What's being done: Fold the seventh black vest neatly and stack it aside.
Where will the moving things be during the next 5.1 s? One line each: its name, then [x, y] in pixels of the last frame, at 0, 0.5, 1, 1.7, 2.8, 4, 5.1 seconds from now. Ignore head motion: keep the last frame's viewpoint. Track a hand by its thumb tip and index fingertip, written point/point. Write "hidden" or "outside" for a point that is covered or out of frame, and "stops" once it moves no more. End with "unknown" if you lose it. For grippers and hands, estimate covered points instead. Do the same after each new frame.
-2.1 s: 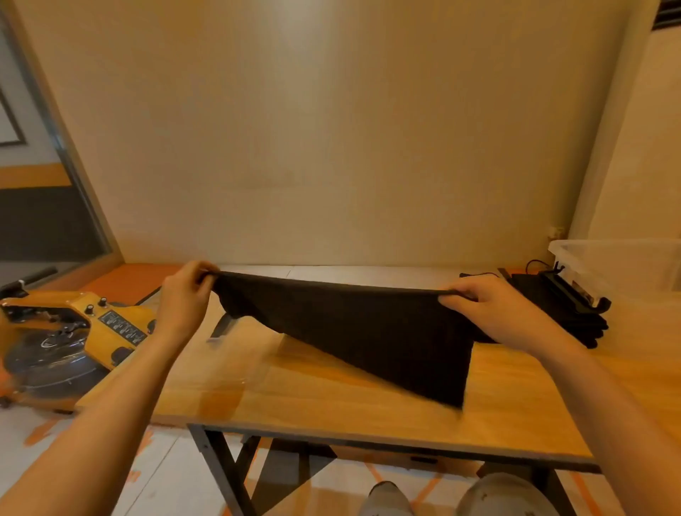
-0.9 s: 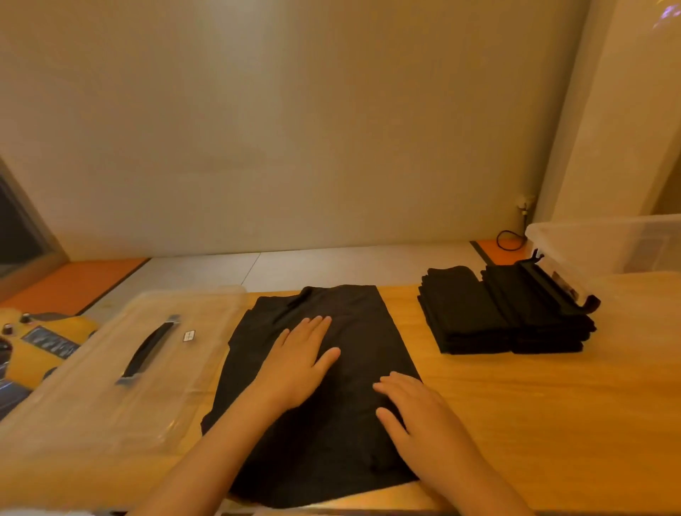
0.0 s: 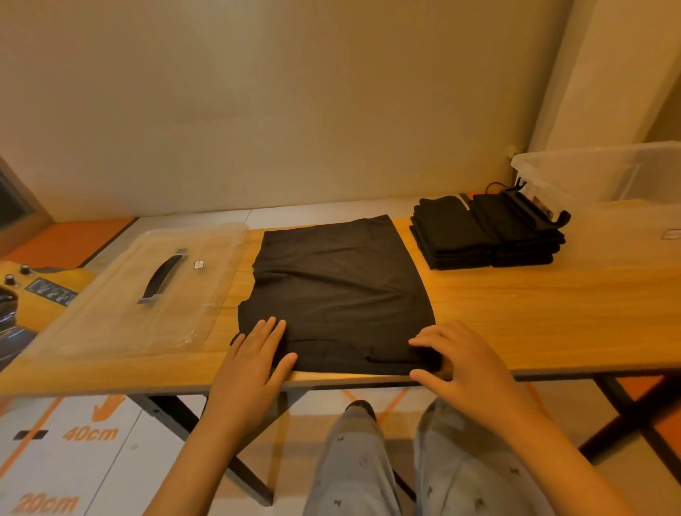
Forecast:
black vest: [335, 298] [330, 306] [333, 299] [335, 313] [339, 303] [330, 298] [323, 330]
left hand: [297, 349]/[282, 312] [285, 384]/[270, 339] [290, 297]/[280, 267] [301, 252]/[289, 235] [297, 236]/[284, 222] [279, 364]/[268, 309] [204, 367]/[231, 362]
right hand: [410, 375]/[405, 343] [443, 388]/[440, 393] [368, 302]/[362, 279] [350, 248]/[359, 229] [357, 230]/[370, 214] [360, 350]/[362, 297] [453, 331]/[441, 317]

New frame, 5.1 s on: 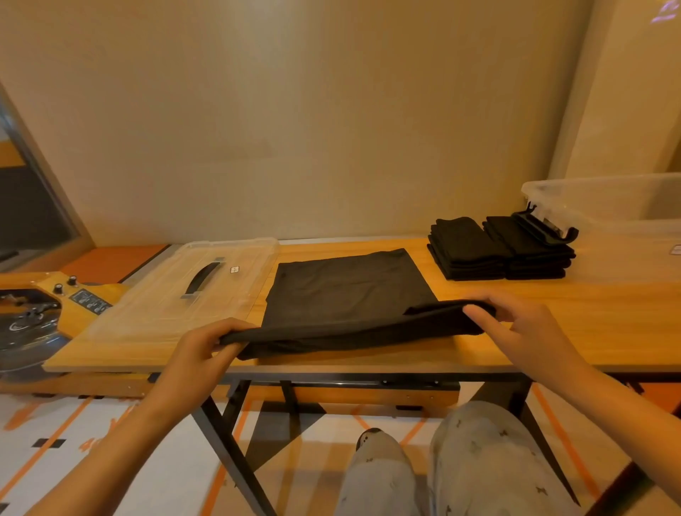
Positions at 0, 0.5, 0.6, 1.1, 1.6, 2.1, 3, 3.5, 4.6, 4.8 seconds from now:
black vest: [351, 306] [350, 283] [349, 292] [355, 298] [352, 295] [348, 295] [350, 286] [356, 284] [363, 309] [365, 311]
left hand: [244, 340]/[269, 334] [269, 251]/[278, 255] [281, 253]/[282, 257] [287, 253]/[284, 257] [321, 255]/[310, 241] [320, 272]/[313, 257] [312, 293]/[305, 275] [324, 297]/[328, 290] [351, 308]/[353, 283] [364, 282]/[370, 263]
right hand: [466, 305]/[456, 297] [403, 218]/[400, 221] [396, 237]/[395, 239] [408, 243]/[403, 241] [372, 242]/[373, 233] [363, 264]/[363, 252] [396, 285]/[396, 266] [373, 308]/[376, 296] [419, 300]/[414, 280] [412, 306]/[396, 296]

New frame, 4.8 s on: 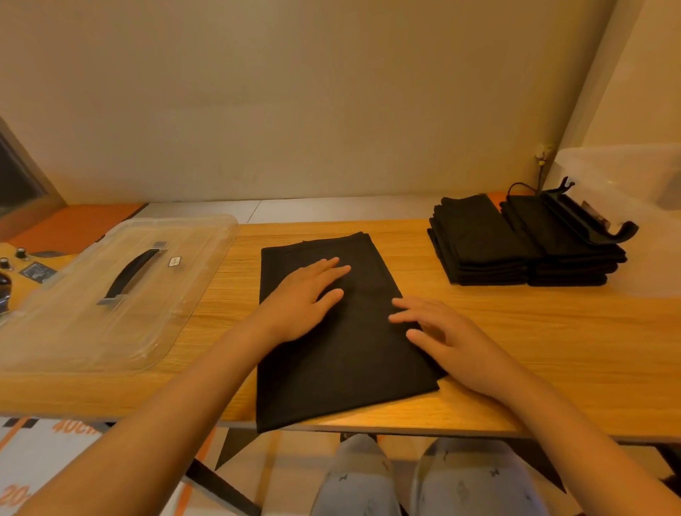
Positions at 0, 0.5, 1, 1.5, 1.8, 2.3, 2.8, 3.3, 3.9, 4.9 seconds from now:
black vest: [340, 332] [347, 335] [348, 334] [345, 325] [338, 327] [330, 329] [338, 324] [342, 325] [329, 336] [350, 305]
left hand: [341, 290]/[351, 261] [356, 232]/[356, 229] [353, 222]/[351, 226] [349, 310]/[343, 272] [355, 339]/[351, 292] [315, 331]/[302, 293] [339, 356]/[322, 305] [339, 361]/[324, 304] [280, 424]/[297, 378] [292, 263]/[294, 265]
right hand: [403, 331]/[382, 316] [420, 337]/[407, 323] [418, 338]/[407, 334] [406, 359]/[378, 329] [421, 403]/[392, 379] [346, 320]/[342, 289] [338, 271]/[337, 250] [340, 247]/[341, 226] [392, 437]/[382, 354] [388, 256]/[391, 259]

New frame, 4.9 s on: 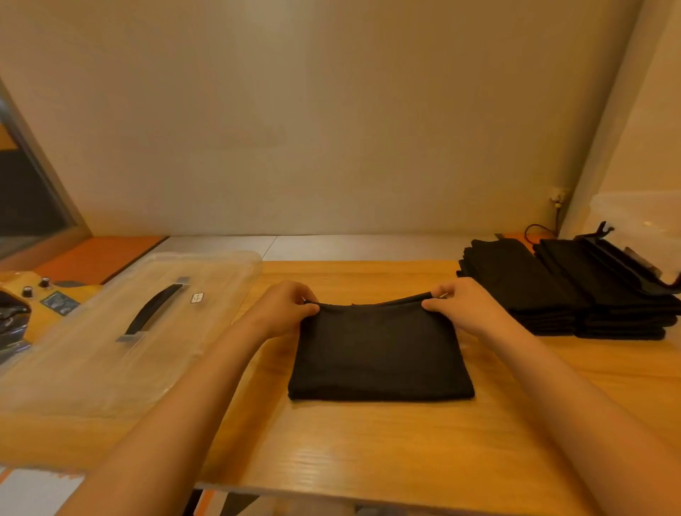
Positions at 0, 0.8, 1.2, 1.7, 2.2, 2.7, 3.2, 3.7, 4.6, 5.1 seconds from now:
black vest: [380, 351] [375, 349] [377, 351] [374, 347] [388, 368] [388, 397] [393, 432] [396, 434] [393, 391] [393, 392]
left hand: [318, 303]/[320, 306] [317, 288]/[317, 273] [365, 317]/[358, 287] [332, 312]/[310, 281] [344, 353]/[359, 307] [360, 439]/[371, 372] outside/[377, 444] [332, 466]/[355, 455] [345, 335]/[329, 293] [400, 482]/[404, 403]
right hand: [420, 299]/[423, 302] [413, 283]/[416, 262] [365, 325]/[361, 295] [396, 300]/[397, 269] [387, 382]/[402, 340] [392, 430]/[389, 368] outside/[397, 453] [451, 455]/[436, 449] [422, 315]/[425, 285] [429, 492]/[405, 389]

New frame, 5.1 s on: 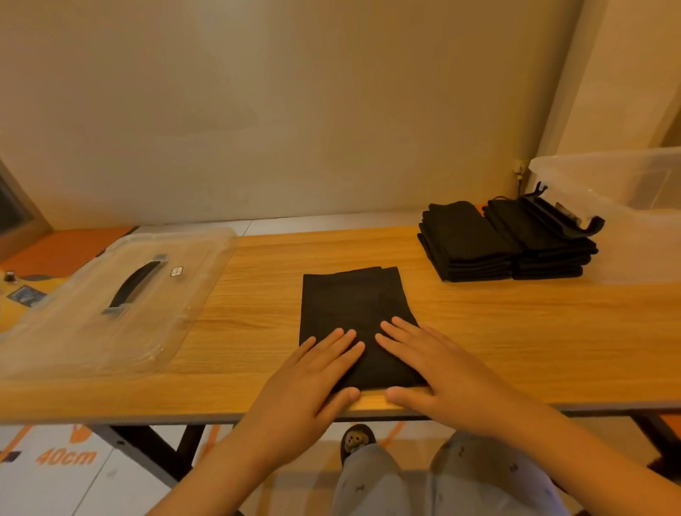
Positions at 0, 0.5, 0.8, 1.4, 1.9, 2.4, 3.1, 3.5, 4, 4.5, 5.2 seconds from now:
black vest: [356, 325] [365, 329] [360, 328] [362, 324] [348, 320] [291, 340] [330, 324] [348, 322] [354, 309] [351, 324] [357, 355]
left hand: [362, 388]/[367, 335] [388, 366]/[378, 306] [410, 325]/[403, 292] [390, 313]/[381, 314] [298, 283]/[284, 292] [188, 344]/[178, 353] [276, 309]/[271, 299] [415, 368]/[417, 335] [399, 320]/[396, 300] [350, 363]/[332, 303] [312, 421]/[335, 381]
right hand: [385, 393]/[367, 324] [398, 314]/[381, 305] [410, 311]/[405, 305] [419, 306]/[416, 284] [343, 261]/[337, 257] [231, 288]/[222, 288] [266, 255]/[258, 254] [367, 260]/[352, 260] [383, 246]/[360, 252] [356, 299]/[351, 264] [403, 420]/[374, 376]

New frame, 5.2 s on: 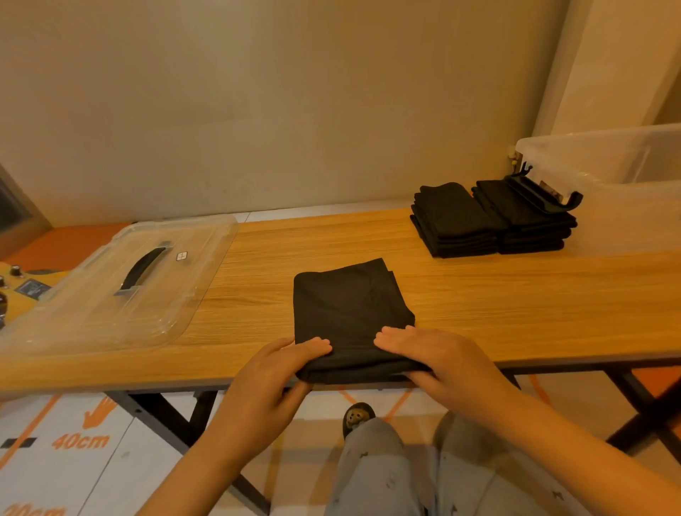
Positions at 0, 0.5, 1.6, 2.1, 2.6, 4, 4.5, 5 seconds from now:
black vest: [353, 321] [353, 296] [366, 307] [387, 351] [398, 382] [458, 206] [457, 195] [458, 188]
left hand: [314, 378]/[334, 345] [312, 274]/[310, 270] [344, 292]/[332, 279] [365, 351]/[351, 326] [381, 363]/[416, 376] [445, 190]/[438, 187] [443, 184]/[437, 176] [446, 166]/[438, 153]
right hand: [396, 379]/[369, 341] [373, 261]/[377, 254] [392, 279]/[398, 257] [407, 344]/[439, 345] [413, 384]/[434, 361] [474, 211]/[486, 198] [473, 198]/[486, 191] [474, 186]/[482, 179]

